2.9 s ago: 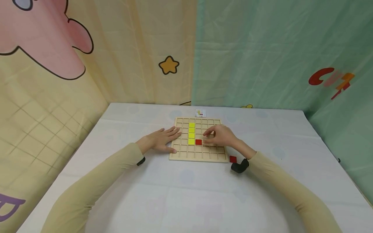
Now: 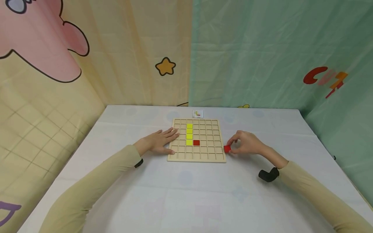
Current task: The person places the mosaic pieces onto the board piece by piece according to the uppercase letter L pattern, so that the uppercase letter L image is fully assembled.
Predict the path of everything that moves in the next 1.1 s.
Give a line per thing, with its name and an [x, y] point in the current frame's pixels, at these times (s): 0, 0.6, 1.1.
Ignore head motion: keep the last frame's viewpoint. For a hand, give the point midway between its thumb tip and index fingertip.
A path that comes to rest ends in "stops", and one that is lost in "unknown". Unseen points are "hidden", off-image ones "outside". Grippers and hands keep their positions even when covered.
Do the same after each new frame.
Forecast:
red square mosaic tile: [227, 149] [215, 141] hidden
right hand: [228, 150] [215, 143] unknown

